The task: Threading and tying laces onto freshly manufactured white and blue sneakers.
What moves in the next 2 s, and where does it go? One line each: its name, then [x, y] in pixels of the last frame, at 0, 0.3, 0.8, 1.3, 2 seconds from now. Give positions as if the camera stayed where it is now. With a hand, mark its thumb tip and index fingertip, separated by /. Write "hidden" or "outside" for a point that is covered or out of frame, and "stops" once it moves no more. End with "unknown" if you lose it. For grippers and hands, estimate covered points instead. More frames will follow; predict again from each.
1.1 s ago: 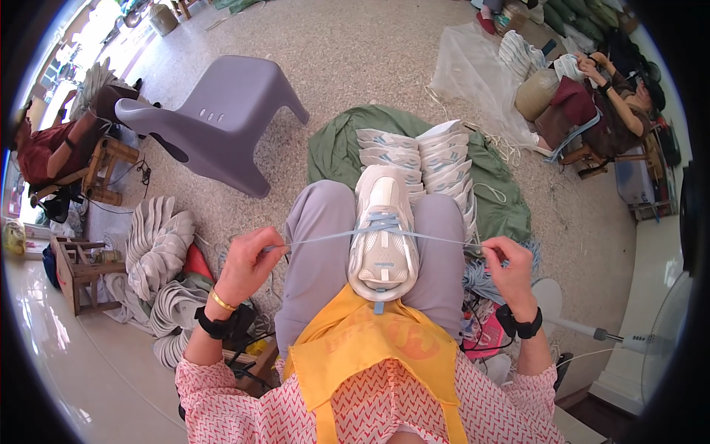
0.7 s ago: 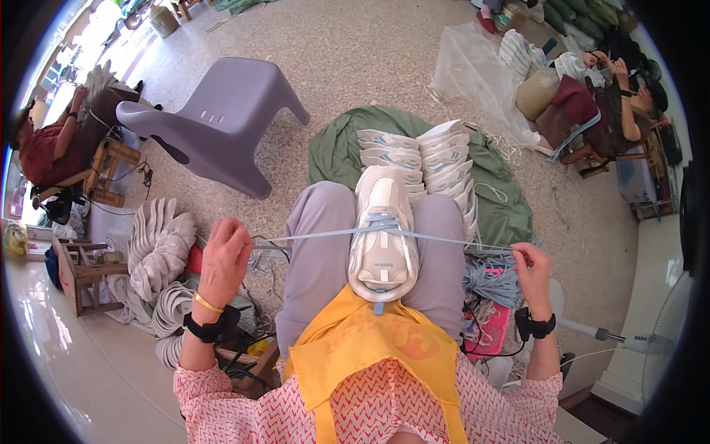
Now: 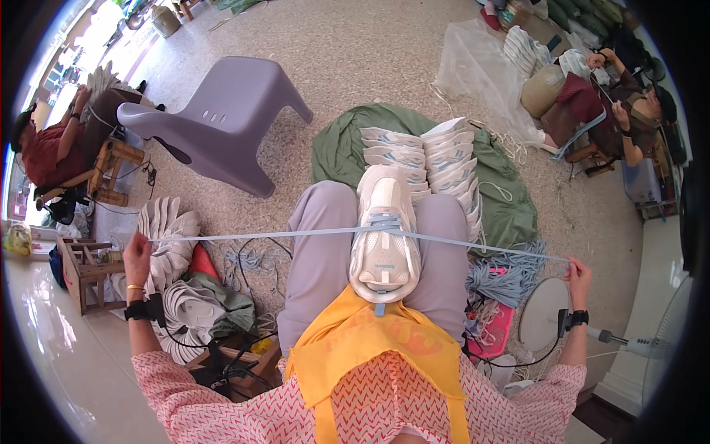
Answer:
left hand: [146, 242]/[144, 243] [122, 240]/[120, 242] [124, 204]/[122, 206] [312, 287]/[303, 283] [346, 243]/[331, 237]
right hand: [571, 262]/[568, 256] [583, 267]/[579, 261] [563, 234]/[559, 240] [429, 261]/[421, 260] [414, 225]/[408, 216]

